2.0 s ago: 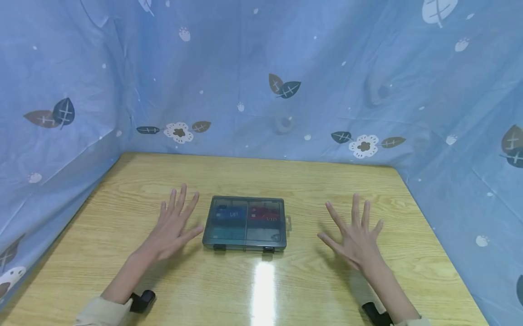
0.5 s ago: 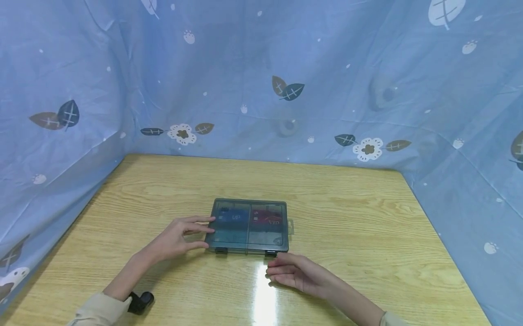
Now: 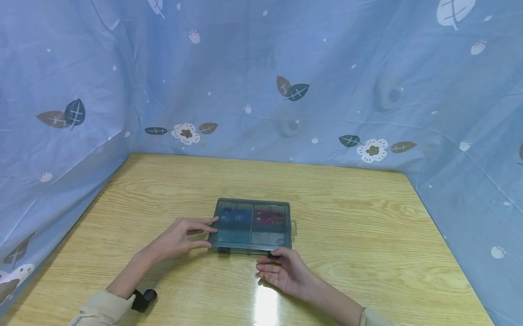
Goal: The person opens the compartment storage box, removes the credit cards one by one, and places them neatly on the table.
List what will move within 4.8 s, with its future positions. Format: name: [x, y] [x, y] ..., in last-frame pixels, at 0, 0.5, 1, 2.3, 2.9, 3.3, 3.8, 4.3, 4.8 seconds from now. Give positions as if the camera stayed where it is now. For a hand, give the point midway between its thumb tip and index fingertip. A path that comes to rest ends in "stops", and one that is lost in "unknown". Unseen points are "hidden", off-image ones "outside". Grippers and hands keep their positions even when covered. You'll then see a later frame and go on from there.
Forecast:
right hand: [265, 259] [266, 260] [258, 269] [218, 254] [211, 262] [224, 274] [274, 251] [275, 245] [278, 245]

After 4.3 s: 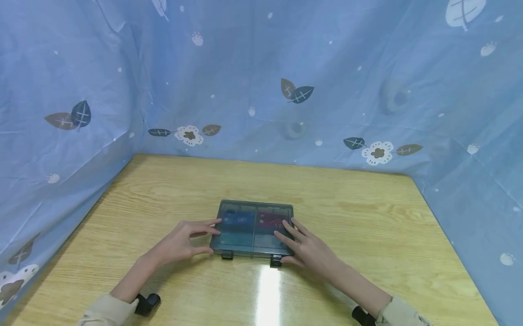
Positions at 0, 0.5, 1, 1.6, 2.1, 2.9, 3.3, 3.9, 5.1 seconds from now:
translucent gray compartment storage box: [255, 228] [255, 228] [254, 227] [254, 226] [256, 218] stops
left hand: [218, 245] [218, 244] [216, 233] [215, 244] stops
right hand: [278, 249] [281, 249] [282, 241] [285, 219] [290, 171] [285, 190] [285, 197] [301, 209] [299, 256]

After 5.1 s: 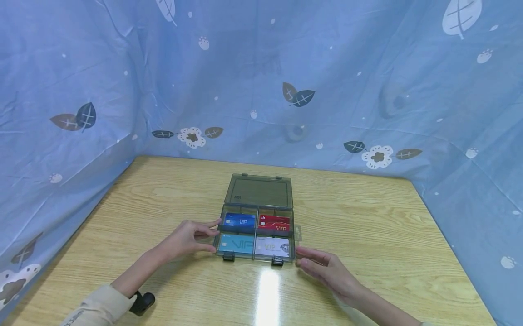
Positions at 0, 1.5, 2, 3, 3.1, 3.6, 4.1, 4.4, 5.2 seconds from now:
white VIP card: [272, 246] [271, 246] [272, 247] [275, 243] [275, 242] [278, 240] [293, 232] [302, 229] [327, 225]
right hand: [301, 257] [284, 253] [285, 248] [282, 237] [282, 239] [287, 241] [305, 234] [314, 232] [339, 227]

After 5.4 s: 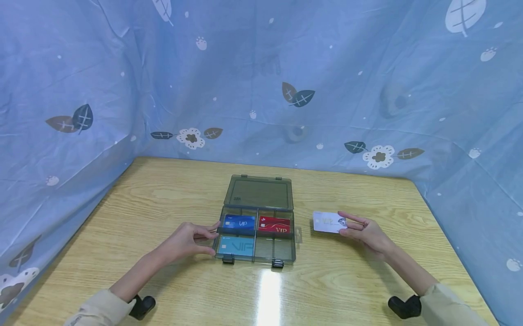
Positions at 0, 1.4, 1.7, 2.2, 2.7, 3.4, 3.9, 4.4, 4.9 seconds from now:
white VIP card: [330, 223] [327, 198] [326, 197] [321, 195] stops
right hand: [341, 224] [337, 199] [337, 196] [330, 196] stops

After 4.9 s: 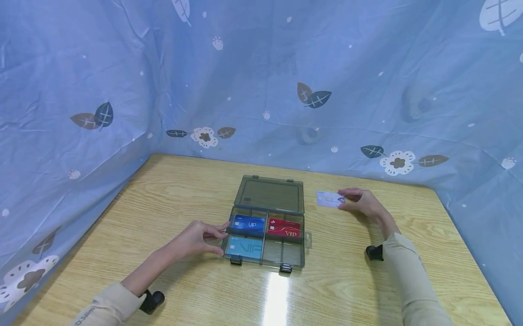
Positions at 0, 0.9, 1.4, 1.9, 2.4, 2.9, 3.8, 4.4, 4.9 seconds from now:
right hand: [342, 199] [352, 199] [345, 209] [336, 222] [322, 237] [308, 236] [296, 234] [295, 236] [295, 222]

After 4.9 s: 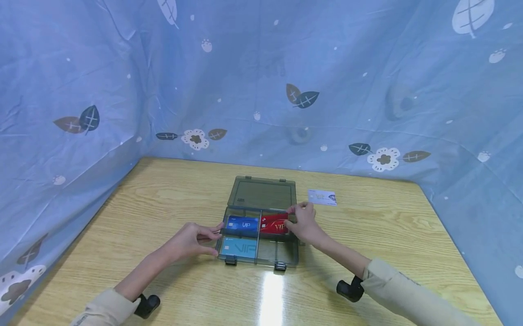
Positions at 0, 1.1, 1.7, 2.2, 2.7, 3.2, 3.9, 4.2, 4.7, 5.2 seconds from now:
red VIP card: [276, 225] [283, 223] [293, 220] [306, 219] [323, 219] [336, 222] [335, 219] [332, 214] stops
right hand: [288, 221] [293, 222] [304, 220] [317, 219] [334, 219] [348, 222] [347, 220] [344, 215] stops

